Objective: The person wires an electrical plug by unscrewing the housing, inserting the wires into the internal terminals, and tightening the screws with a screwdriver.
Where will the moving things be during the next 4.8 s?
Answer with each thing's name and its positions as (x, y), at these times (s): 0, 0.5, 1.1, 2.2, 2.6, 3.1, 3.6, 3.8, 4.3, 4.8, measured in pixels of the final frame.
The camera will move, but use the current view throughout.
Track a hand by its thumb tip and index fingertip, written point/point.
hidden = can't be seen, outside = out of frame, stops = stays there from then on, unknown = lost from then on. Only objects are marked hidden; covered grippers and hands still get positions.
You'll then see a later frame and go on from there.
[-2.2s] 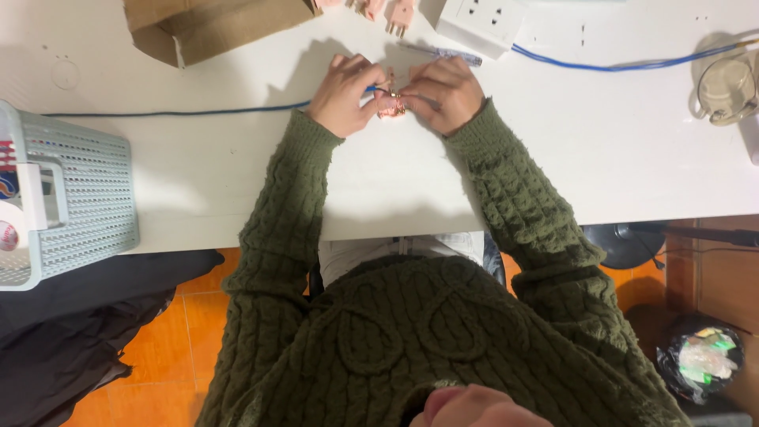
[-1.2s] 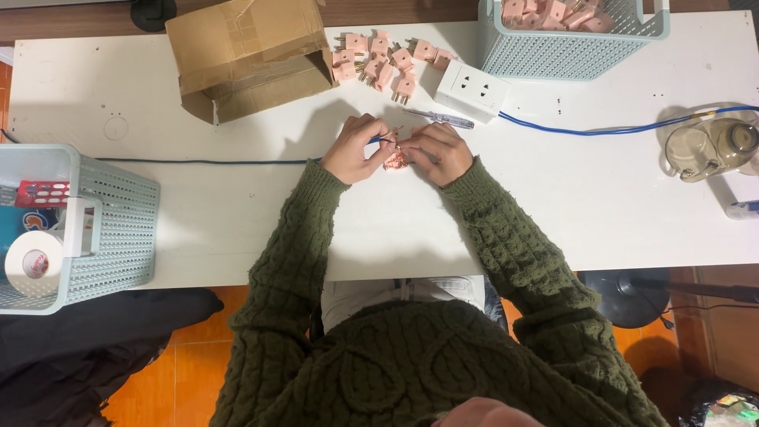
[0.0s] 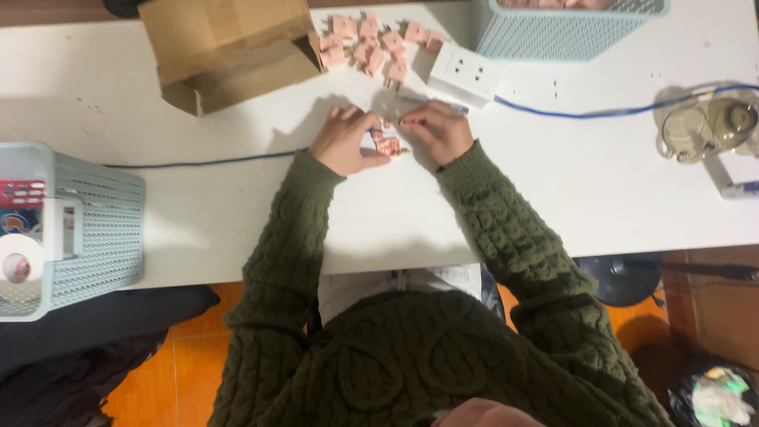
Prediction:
brass plug pin: (403, 122) (412, 122) (407, 131) (392, 134) hidden hidden hidden hidden (388, 131) (387, 134)
left hand: (386, 158)/(376, 135) (387, 137)/(368, 137) (384, 129)/(365, 134) (386, 136)/(375, 135) (387, 136)/(375, 134) (383, 138)/(378, 135) (381, 134)/(377, 132) (387, 138)/(377, 133) (381, 132)/(371, 135) (381, 135)/(370, 137)
right hand: (401, 122)/(404, 119) (408, 124)/(410, 118) (406, 134)/(406, 129) (388, 137)/(394, 132) stops

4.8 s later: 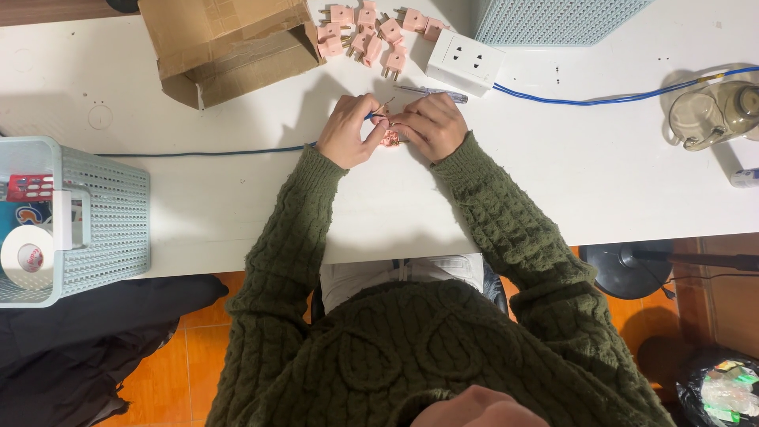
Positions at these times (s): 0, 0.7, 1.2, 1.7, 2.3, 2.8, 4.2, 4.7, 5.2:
brass plug pin: (390, 121) (405, 117) (394, 125) (389, 131) (390, 138) (388, 140) hidden hidden (397, 135)
left hand: (384, 123)/(373, 125) (378, 122)/(363, 139) (380, 127)/(364, 141) (384, 140)/(369, 140) (379, 157)/(376, 135) (377, 145)/(376, 143) (380, 150)/(384, 137) stops
right hand: (391, 125)/(394, 122) (404, 118)/(405, 115) (398, 124)/(394, 120) (392, 131)/(390, 125) (392, 137)/(393, 136) (393, 139)/(394, 138) (397, 136)/(394, 134) (401, 138)/(395, 139) (443, 104)/(447, 103)

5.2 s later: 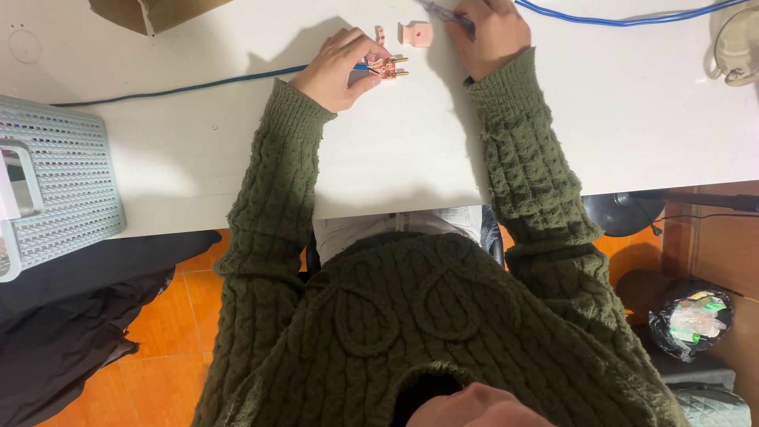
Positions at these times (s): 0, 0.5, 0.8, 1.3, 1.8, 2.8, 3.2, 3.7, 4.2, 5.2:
clear-handled tester screwdriver: (441, 12) (423, 5) (413, 25) (412, 27) (415, 26) (394, 32) (385, 34) (398, 33) (400, 40) (398, 40)
right hand: (454, 16)/(459, 16) outside/(428, 3) (420, 25)/(417, 16) (407, 32)/(418, 7) (408, 32)/(421, 6) (397, 31)/(388, 3) (389, 37)/(384, 17) (409, 33)/(395, 2) (401, 46)/(396, 13) (404, 41)/(392, 13)

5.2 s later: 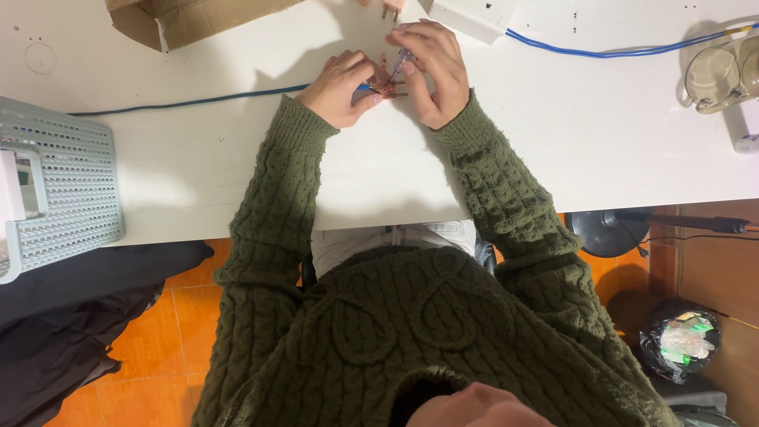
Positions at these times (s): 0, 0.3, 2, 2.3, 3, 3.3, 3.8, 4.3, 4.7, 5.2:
clear-handled tester screwdriver: (401, 63) (405, 65) (423, 69) (437, 42) (446, 49) stops
left hand: (380, 97)/(380, 87) (381, 100)/(384, 83) (382, 102)/(375, 96) (381, 102)/(386, 89) (384, 99)/(379, 99) (383, 97)/(377, 98) (391, 93)/(379, 96) (392, 84)/(385, 93) (391, 81)/(382, 95) (386, 101)/(380, 99)
right hand: (406, 64)/(396, 39) (408, 67)/(395, 41) (410, 65)/(405, 44) (445, 33)/(462, 25) (402, 91)/(408, 83) (398, 99)/(408, 92) (397, 94)/(405, 90) (398, 87)/(398, 82) (398, 88)/(398, 81) (398, 89)/(404, 89)

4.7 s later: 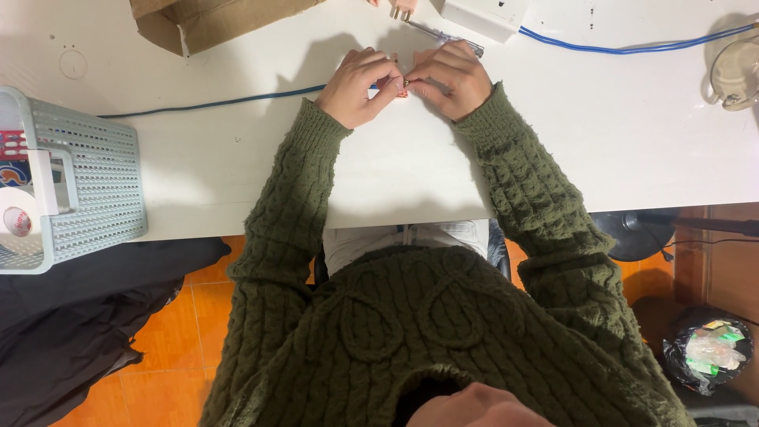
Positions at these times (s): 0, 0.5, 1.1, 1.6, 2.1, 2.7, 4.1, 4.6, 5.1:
brass plug pin: (406, 82) (406, 88) (405, 91) (402, 94) (401, 98) hidden (404, 100) stops
clear-handled tester screwdriver: (447, 38) (447, 38) (447, 38) (447, 38) (447, 38) (447, 38) hidden (403, 80) (402, 83)
left hand: (399, 79)/(391, 94) (395, 100)/(389, 98) (392, 95)/(384, 94) (392, 95)/(384, 95) (391, 94)/(384, 95) (398, 99)/(390, 96) stops
right hand: (406, 86)/(407, 79) (407, 87)/(413, 87) (406, 95)/(410, 92) (399, 99)/(404, 94) (402, 96)/(399, 92) (403, 97)/(404, 96) unknown

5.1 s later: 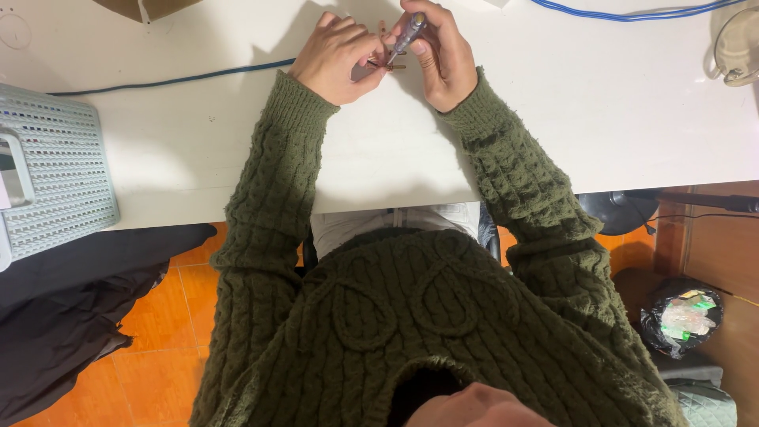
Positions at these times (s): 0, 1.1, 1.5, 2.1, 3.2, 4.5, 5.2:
clear-handled tester screwdriver: (404, 39) (388, 38) (389, 46) (389, 44) stops
left hand: (384, 69)/(373, 63) (376, 63)/(366, 66) (375, 66)/(358, 67) (378, 72)/(366, 65) (379, 63)/(372, 62) (380, 67)/(371, 61) (378, 68)/(373, 51)
right hand: (420, 42)/(406, 5) (391, 43)/(382, 11) (395, 46)/(383, 21) (390, 47)/(383, 25) (385, 50)/(383, 20) (393, 42)/(388, 14) (396, 41)/(387, 14)

